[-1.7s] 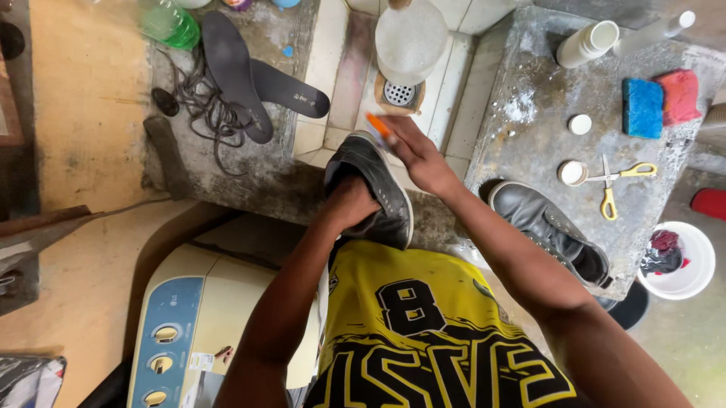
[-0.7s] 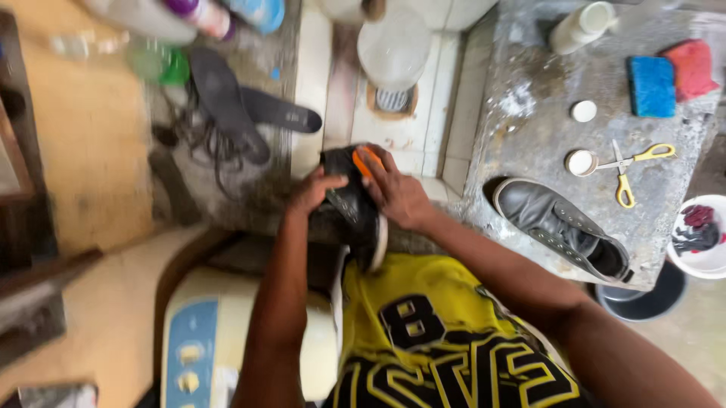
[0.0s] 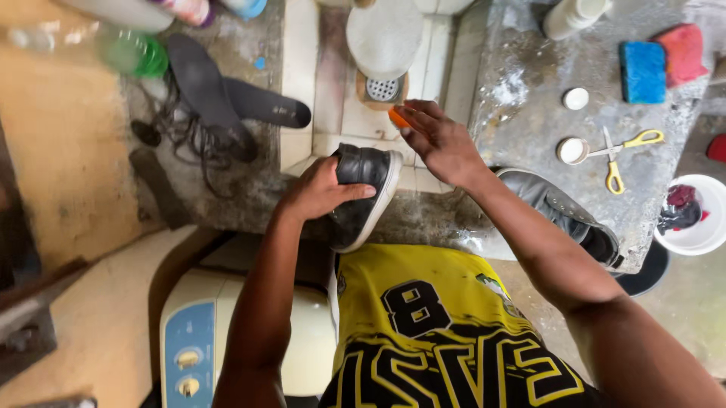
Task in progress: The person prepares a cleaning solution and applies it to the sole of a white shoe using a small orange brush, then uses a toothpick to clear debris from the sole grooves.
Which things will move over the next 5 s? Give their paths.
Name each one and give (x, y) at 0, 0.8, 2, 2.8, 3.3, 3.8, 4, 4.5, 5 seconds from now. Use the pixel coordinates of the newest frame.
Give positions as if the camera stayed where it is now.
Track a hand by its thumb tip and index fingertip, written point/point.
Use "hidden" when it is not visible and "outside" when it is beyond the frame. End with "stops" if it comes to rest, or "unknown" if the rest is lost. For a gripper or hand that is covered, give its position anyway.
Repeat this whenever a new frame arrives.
black sneaker with tan sole: (363, 195) (357, 183) (306, 208) (312, 208) (288, 205) (306, 214) (327, 200) (374, 179) (378, 183)
orange oval scrub brush: (400, 119) (374, 135) (479, 130) (554, 164) stops
left hand: (371, 189)/(367, 166) (348, 199)/(355, 170) (235, 201)/(266, 192) (239, 197)/(254, 176) (263, 228)/(236, 178) (284, 239)/(273, 180) (304, 229)/(296, 172) (348, 209)/(344, 155) (354, 214)/(340, 164)
right hand: (404, 140)/(394, 114) (402, 158)/(384, 126) (489, 152)/(498, 117) (490, 107)/(498, 69) unknown

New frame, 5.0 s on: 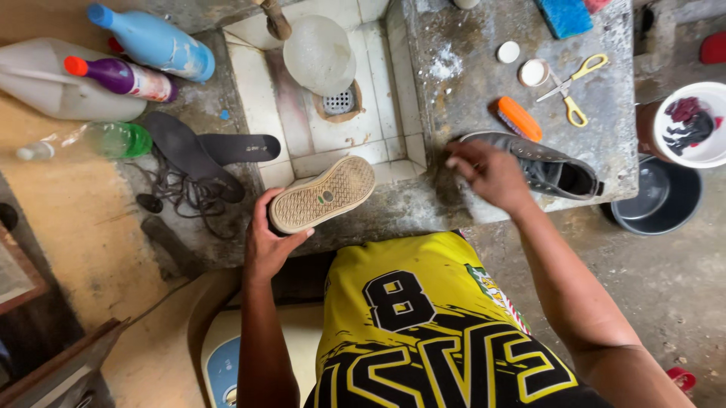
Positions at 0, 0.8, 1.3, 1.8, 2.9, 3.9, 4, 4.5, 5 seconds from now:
black sneaker with tan sole: (323, 195) (309, 194) (293, 212) (295, 213) (303, 205) (313, 217) (307, 220) stops
small cream-handled picking tool: hidden hidden hidden hidden (317, 196) (345, 196) (328, 184) (346, 169) (360, 193)
left hand: (311, 230)/(282, 189) (307, 226)/(274, 191) (294, 251)/(261, 218) (303, 254)/(267, 227) (324, 241)/(280, 216) (322, 248)/(288, 215) (312, 255)/(278, 218) (302, 265)/(273, 224) (306, 263)/(273, 226)
right hand: (452, 165)/(451, 149) (509, 74)/(506, 70) unknown

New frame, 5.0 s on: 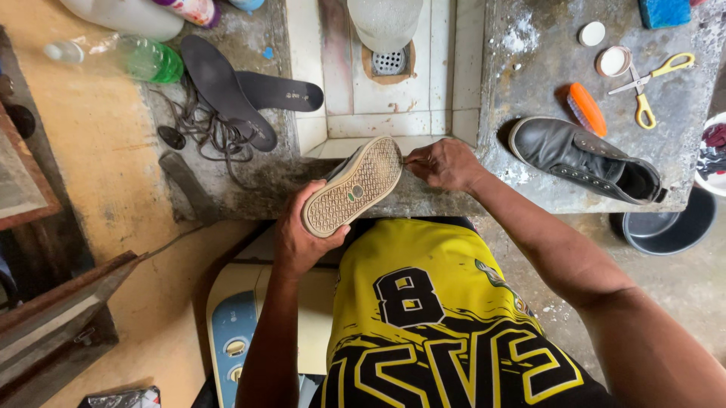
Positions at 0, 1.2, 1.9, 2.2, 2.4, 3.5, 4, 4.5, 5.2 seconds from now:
black sneaker with tan sole: (354, 188) (356, 187) (364, 182) (360, 182) (344, 179) (325, 152) (330, 163) (339, 169) (351, 163)
orange scrub brush with handle: hidden hidden hidden hidden hidden hidden hidden outside (516, 45)
small cream-handled picking tool: (411, 161) (365, 194) hidden hidden hidden hidden (621, 133) stops
left hand: (347, 228)/(320, 182) (368, 230)/(331, 183) (369, 225)/(335, 174) (361, 223)/(328, 178) (344, 216)/(311, 175) (329, 188)/(297, 151) (332, 199)/(300, 163) (342, 201)/(311, 164) (351, 193)/(321, 154)
right hand: (413, 170)/(408, 162) (373, 200)/(368, 190) (361, 242)/(353, 232) (463, 164)/(460, 154) (572, 116)/(570, 107) unknown

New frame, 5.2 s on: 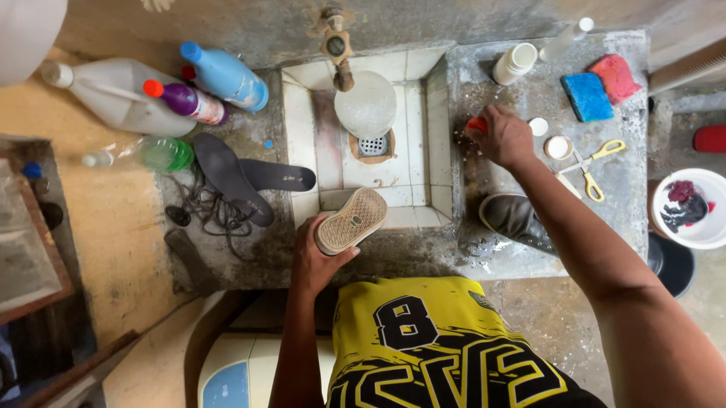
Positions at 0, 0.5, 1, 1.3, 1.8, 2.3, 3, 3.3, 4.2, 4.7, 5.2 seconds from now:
black sneaker with tan sole: (352, 221) (359, 219) (361, 215) (363, 218) (360, 212) (359, 215) (364, 200) (371, 198) (368, 206) (355, 212) (350, 221)
orange scrub brush with handle: (478, 126) (388, 100) (383, 192) (390, 190) (374, 202) (355, 210) (358, 214) (358, 218) (331, 237) (371, 190) (375, 101)
left hand: (353, 247)/(326, 215) (344, 241)/(328, 222) (330, 234)/(331, 221) (329, 234)/(329, 220) (330, 233)/(332, 219) (331, 229)/(333, 215) (331, 230)/(333, 217) (334, 227)/(335, 214) (315, 231)/(324, 225) (309, 227)/(319, 220) (304, 227)/(315, 219)
right hand: (469, 130)/(485, 120) (374, 114)/(368, 101) (366, 206)/(369, 198) (373, 207)/(372, 198) (365, 213)/(362, 202) (363, 213)/(361, 202) (369, 218)/(374, 208) (370, 222)/(377, 210) (337, 236)/(337, 224) (361, 198)/(361, 192) (367, 119)/(364, 112)

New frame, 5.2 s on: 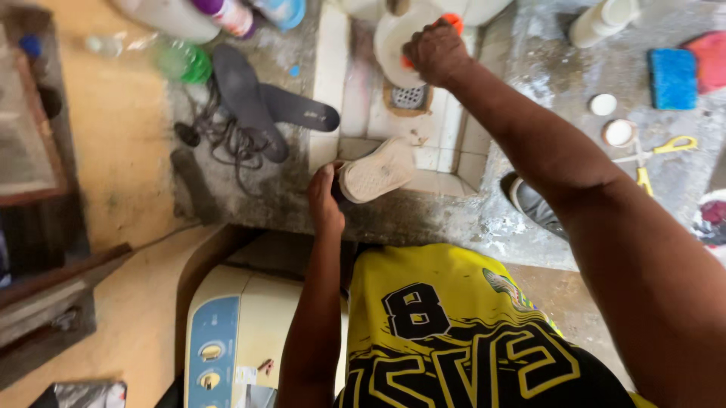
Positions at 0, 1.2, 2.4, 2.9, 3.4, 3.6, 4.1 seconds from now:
black sneaker with tan sole: (377, 171) (330, 214) (326, 217) (362, 212) (358, 209) (367, 212) (357, 209)
orange scrub brush with handle: (433, 40) (376, 182) (368, 198) (397, 191) (373, 212) (415, 180) (403, 197)
left hand: (329, 168)/(340, 162) (314, 246)/(277, 213) (333, 245)/(295, 199) (363, 238)/(331, 197) (360, 239)/(330, 199) (356, 241)/(326, 202) (347, 241)/(321, 202)
right hand: (419, 60)/(419, 50) (372, 183)/(382, 189) (358, 209)/(352, 203) (378, 215)/(374, 204) (383, 215)/(380, 207) (397, 200)/(397, 192) (399, 207)/(394, 197)

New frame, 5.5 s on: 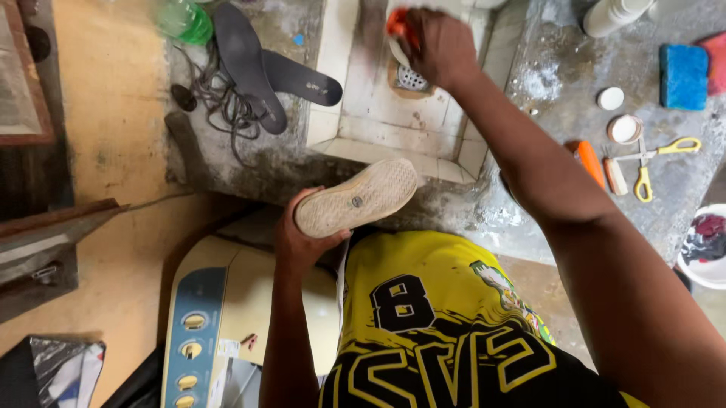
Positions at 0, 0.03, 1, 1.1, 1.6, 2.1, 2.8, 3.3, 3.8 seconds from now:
black sneaker with tan sole: (356, 199) (356, 199) (359, 198) (351, 189) (353, 223) (361, 213) (353, 211) (352, 217) (387, 195)
orange scrub brush with handle: (402, 27) (402, 11) (387, 167) (379, 182) (368, 204) (413, 173) (417, 165) (390, 199) (399, 179)
left hand: (346, 234)/(312, 191) (346, 235)/(312, 191) (358, 219)/(326, 182) (356, 219)/(325, 184) (359, 249)/(329, 203) (345, 244)/(316, 206) (335, 241)/(306, 207) (343, 248)/(312, 209) (369, 227)/(347, 198)
right hand: (401, 42)/(409, 27) (404, 26)/(413, 11) (384, 186)/(382, 175) (380, 194)/(381, 181) (373, 208)/(378, 202) (392, 186)/(391, 179) (399, 191)/(400, 179) (391, 205)/(386, 190) (381, 203)/(379, 187)

